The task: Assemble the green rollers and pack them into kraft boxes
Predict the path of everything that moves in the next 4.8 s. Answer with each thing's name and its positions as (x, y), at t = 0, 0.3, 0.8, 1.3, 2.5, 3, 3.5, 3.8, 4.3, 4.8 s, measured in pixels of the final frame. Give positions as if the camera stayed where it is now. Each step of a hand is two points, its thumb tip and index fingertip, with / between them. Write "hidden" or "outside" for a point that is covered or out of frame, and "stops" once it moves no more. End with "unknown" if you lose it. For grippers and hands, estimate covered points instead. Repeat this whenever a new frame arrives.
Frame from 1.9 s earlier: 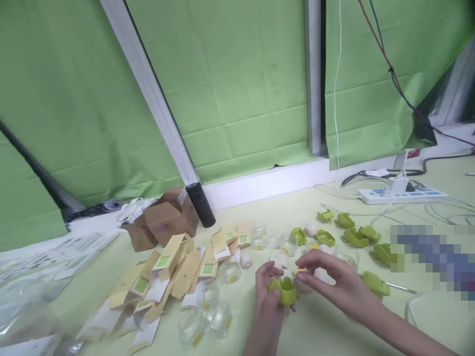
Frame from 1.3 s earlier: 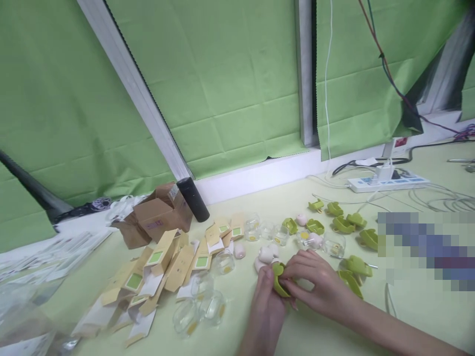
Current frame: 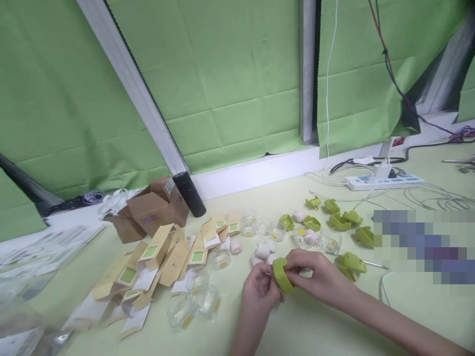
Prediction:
green roller shell: (282, 276) (286, 292) (295, 287) (238, 274) (243, 280) stops
green roller shell: (312, 223) (312, 223) (312, 223) (332, 223) (277, 247) (269, 259) (275, 260) (273, 257) (279, 265) (284, 280)
left hand: (286, 277)/(276, 278) (287, 290)/(282, 281) (283, 283)/(281, 291) (231, 276)/(230, 285) (271, 261)/(276, 246) (265, 268)/(268, 255) (270, 264)/(274, 253) (267, 263)/(271, 253) (273, 270)/(277, 266) (289, 285)/(281, 277)
right hand: (287, 273)/(285, 282) (294, 304)/(268, 276) (297, 305)/(278, 283) (329, 234)/(327, 238) (279, 235)/(277, 235) (281, 240)/(276, 244) (278, 256)/(276, 251) (279, 255)/(276, 252) (280, 263)/(279, 273) (295, 300)/(270, 265)

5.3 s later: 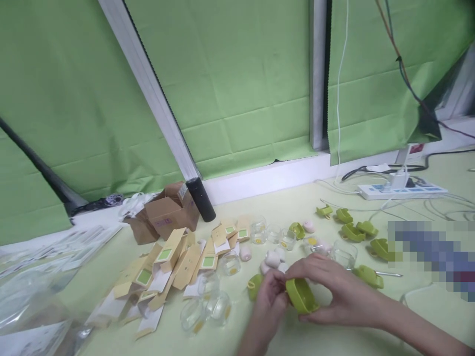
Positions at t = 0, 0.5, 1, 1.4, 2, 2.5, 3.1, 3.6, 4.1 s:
green roller shell: (301, 295) (263, 275) (278, 277) (279, 287) hidden hidden (311, 259) (305, 253) (299, 248)
white roller: (273, 259) (279, 260) (285, 261) (287, 283) (292, 303) (291, 308) (312, 253) hidden hidden
pink roller: (301, 277) (301, 277) (301, 277) (301, 277) (301, 277) (301, 277) (301, 277) (299, 274) (304, 251)
clear plastic cover: (231, 265) (231, 265) (231, 265) (231, 265) (231, 265) (231, 265) (231, 265) (233, 265) (248, 257)
left hand: (295, 295)/(288, 284) (251, 273)/(260, 261) (270, 278)/(269, 268) (274, 286)/(273, 271) (280, 286)/(290, 282) (280, 289)/(289, 285) (261, 267)/(262, 258) (231, 270)/(232, 252) (252, 261)/(248, 243)
right hand: (306, 322)/(283, 288) (276, 266)/(271, 251) (285, 264)/(281, 248) (292, 294)/(279, 277) (290, 313)/(277, 301) (292, 318)/(274, 312) (307, 267)/(300, 247) (299, 282)/(291, 273) (300, 258)/(296, 243)

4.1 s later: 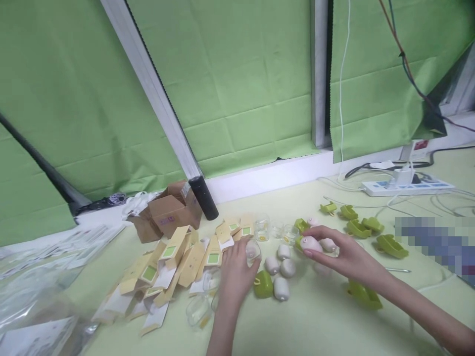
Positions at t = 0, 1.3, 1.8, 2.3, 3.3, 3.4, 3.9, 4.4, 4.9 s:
green roller shell: (263, 284) (263, 284) (263, 284) (263, 284) (263, 281) (262, 280) (275, 264) (284, 275) (287, 279)
green roller shell: (301, 226) (282, 228) (287, 290) (289, 299) (312, 291) (322, 290) stops
pink roller: (310, 244) (325, 223) (291, 280) (297, 294) (311, 283) (319, 278) stops
pink roller: (327, 245) (327, 245) (327, 245) (327, 245) (327, 245) (327, 244) (327, 241) (291, 267) (292, 289)
clear plastic cover: (252, 252) hidden (262, 249) stops
left hand: (257, 256)/(253, 238) (284, 227)/(283, 219) (281, 269)/(296, 268) unknown
right hand: (306, 251)/(302, 237) (326, 232)/(317, 212) (294, 293)/(277, 273) (298, 301)/(271, 280) (324, 289)/(308, 270) (326, 251)/(316, 245) (322, 243)/(334, 243) (298, 279)/(284, 257) (296, 300)/(275, 277)

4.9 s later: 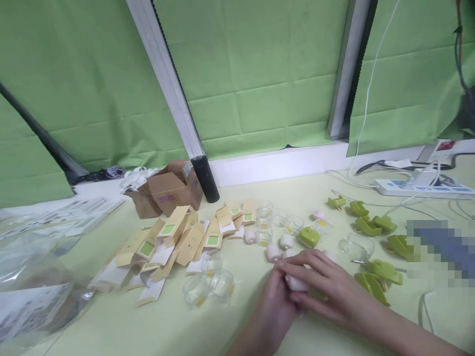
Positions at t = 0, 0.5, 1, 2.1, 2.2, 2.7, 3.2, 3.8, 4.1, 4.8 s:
green roller shell: (290, 270) (293, 275) (297, 280) (294, 288) (291, 286) (347, 215) (340, 225) stops
green roller shell: (371, 287) (371, 287) (371, 287) (371, 287) (371, 287) (371, 287) (371, 287) (371, 287) (379, 287) (299, 274)
pink roller: (296, 281) (304, 289) (295, 280) (295, 289) (292, 286) (339, 216) (330, 219) hidden hidden hidden
pink roller: (329, 258) (329, 258) (329, 258) (329, 258) (329, 258) (329, 258) (329, 258) (334, 245) (366, 220) (313, 273)
clear plastic cover: (221, 284) (221, 284) (221, 284) (221, 284) (221, 284) (224, 284) (226, 285) (244, 284) (253, 284) (253, 284)
left hand: (289, 264)/(301, 265) (297, 274)/(308, 272) (288, 262)/(300, 263) (301, 274)/(300, 277) (299, 272)/(299, 275) (253, 268)/(252, 260) (221, 289)/(229, 273) (284, 297)/(283, 268) (403, 320)/(376, 268) (323, 295)/(308, 262)
right hand: (300, 292)/(280, 267) (308, 295)/(285, 282) (307, 298)/(291, 253) (318, 296)/(309, 294) (315, 300)/(296, 282) (332, 221)/(337, 212) (348, 259)/(338, 254) (338, 254)/(331, 243) (364, 223)/(356, 215) (318, 285)/(298, 260)

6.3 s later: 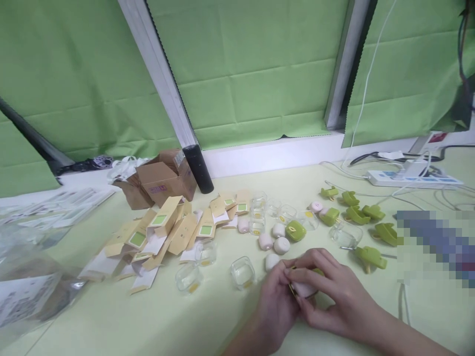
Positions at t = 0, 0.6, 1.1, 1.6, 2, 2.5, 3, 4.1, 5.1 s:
green roller shell: (294, 290) (300, 279) (330, 234) (319, 232) stops
green roller shell: (329, 193) (329, 193) (329, 193) (329, 193) (329, 193) (329, 193) (328, 180) (288, 272) hidden
pink roller: (304, 287) (302, 273) (332, 228) (323, 233) (315, 236) stops
pink roller: (316, 207) (316, 207) (316, 207) (314, 206) (326, 193) (383, 193) (382, 192) (301, 271) (301, 281)
clear plastic cover: (189, 278) (189, 278) (192, 279) (195, 280) (197, 281) (208, 276) stops
left hand: (294, 272)/(301, 270) (285, 263)/(301, 259) (214, 251)/(215, 239) unknown
right hand: (306, 292)/(285, 278) (310, 293)/(290, 254) (332, 236)/(326, 223) (323, 205)/(318, 201) (322, 196)/(319, 190) (385, 187)/(374, 181) (380, 194)/(372, 185) (301, 283)/(283, 259) (298, 291)/(279, 266)

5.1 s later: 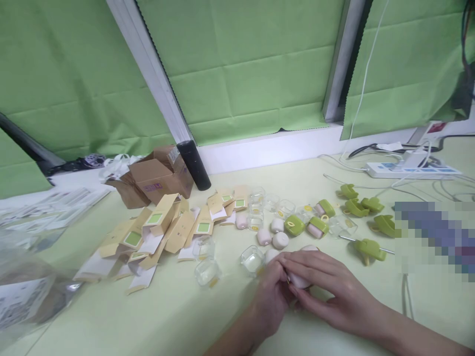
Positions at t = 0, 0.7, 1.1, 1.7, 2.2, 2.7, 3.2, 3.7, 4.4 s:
green roller shell: hidden (259, 243) (239, 238) (228, 235) stops
green roller shell: (347, 192) (347, 192) (348, 189) (267, 243) (274, 250) (279, 271) hidden hidden (278, 271)
pink roller: (299, 277) (264, 244) (249, 244) (226, 243) stops
white roller: (269, 258) (269, 258) (269, 258) (282, 239) (295, 221) (285, 262) (291, 267) (289, 265) (279, 268)
left hand: (292, 273)/(297, 267) (275, 248)/(264, 231) (241, 226)/(241, 232) (263, 233)/(277, 233) (266, 238)/(277, 234) (279, 251)/(290, 249) (284, 262)/(294, 256) (285, 260)/(293, 259) (288, 259)/(285, 257)
right hand: (296, 287)/(277, 263) (359, 195)/(348, 184) (342, 187)/(346, 184) (296, 251)/(269, 221) (291, 235)/(284, 217) (289, 274)/(269, 248) (290, 280)/(267, 256) (289, 280)/(266, 252) (300, 276)/(291, 274)

